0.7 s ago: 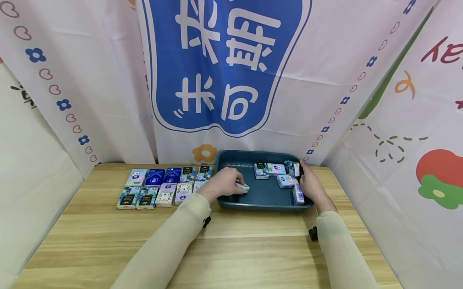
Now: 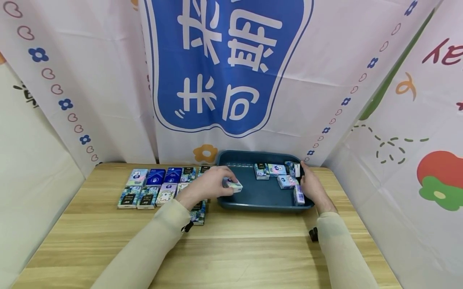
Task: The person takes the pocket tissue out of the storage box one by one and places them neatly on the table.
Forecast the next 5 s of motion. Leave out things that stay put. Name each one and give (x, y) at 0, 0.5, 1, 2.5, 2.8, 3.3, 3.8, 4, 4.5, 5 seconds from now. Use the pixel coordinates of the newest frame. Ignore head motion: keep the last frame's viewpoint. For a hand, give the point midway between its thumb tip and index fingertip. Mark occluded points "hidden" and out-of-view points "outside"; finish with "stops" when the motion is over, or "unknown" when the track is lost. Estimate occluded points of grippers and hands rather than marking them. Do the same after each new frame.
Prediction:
light blue and yellow tissue pack: (234, 185) (217, 187) (198, 195) (178, 217) (180, 217) stops
left hand: (228, 187) (213, 189) (193, 198) (174, 223) (175, 223) (177, 221) (177, 222) (177, 222) (196, 209) (225, 203)

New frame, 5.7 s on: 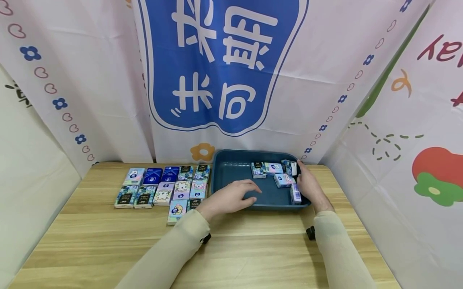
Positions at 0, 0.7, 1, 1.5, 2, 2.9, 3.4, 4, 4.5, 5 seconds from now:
purple cartoon tissue pack: (295, 193) (295, 193) (295, 193) (290, 193) (289, 195) (286, 196) (273, 194) (253, 188) (235, 183) (221, 182)
left hand: (252, 196) (278, 195) (286, 195) (280, 193) (281, 197) (277, 200) (266, 198) (248, 191) (228, 187) (213, 187)

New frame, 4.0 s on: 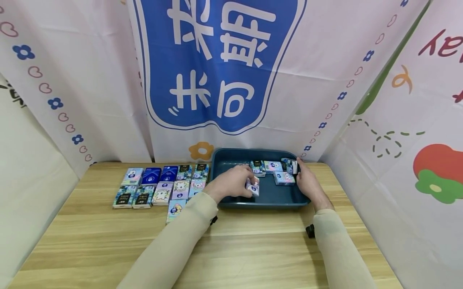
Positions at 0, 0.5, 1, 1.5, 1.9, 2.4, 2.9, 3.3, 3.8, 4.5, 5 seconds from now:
purple cartoon tissue pack: (252, 187) (234, 182) (221, 182) (201, 183) (187, 188) (169, 199) (155, 210) (154, 217) (157, 214) stops
left hand: (247, 190) (227, 186) (212, 186) (193, 188) (180, 194) (163, 204) (149, 217) (146, 223) (151, 221) (157, 218) (176, 199)

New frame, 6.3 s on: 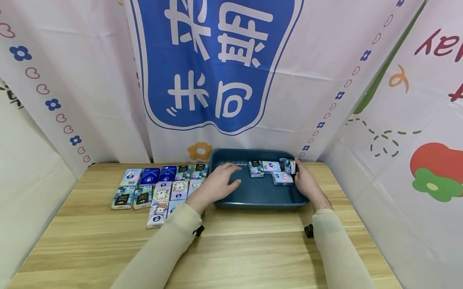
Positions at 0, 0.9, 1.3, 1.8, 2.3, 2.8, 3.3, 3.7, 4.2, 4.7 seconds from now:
left hand: (235, 175) (251, 173) (254, 175) (253, 176) (257, 178) (251, 173) stops

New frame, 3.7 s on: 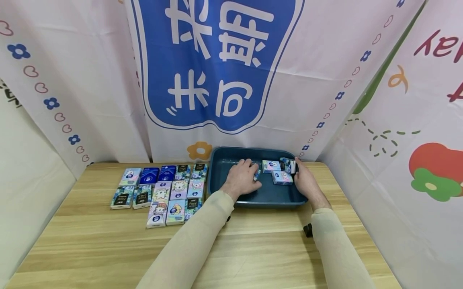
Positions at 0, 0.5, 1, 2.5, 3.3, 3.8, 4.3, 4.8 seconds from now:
dark floral tissue pack: (257, 173) (255, 176) (251, 175) (190, 176) (154, 192) (138, 207) (132, 216) (134, 224)
left hand: (251, 176) (254, 178) (252, 175) (194, 176) (160, 191) (144, 206) (137, 215) (135, 219)

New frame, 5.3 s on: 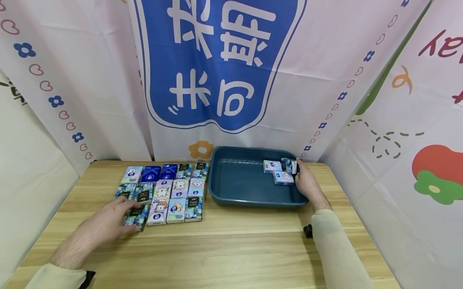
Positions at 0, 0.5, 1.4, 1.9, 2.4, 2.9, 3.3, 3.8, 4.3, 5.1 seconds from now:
light blue and pink tissue pack: (284, 178) (284, 178) (284, 178) (284, 178) (284, 178) (284, 178) (284, 178) (278, 178) (279, 182) (275, 186)
left hand: (133, 217) (134, 212) (172, 195) (210, 186) (242, 184) (257, 184) (267, 180) (272, 178) (273, 186) (269, 189)

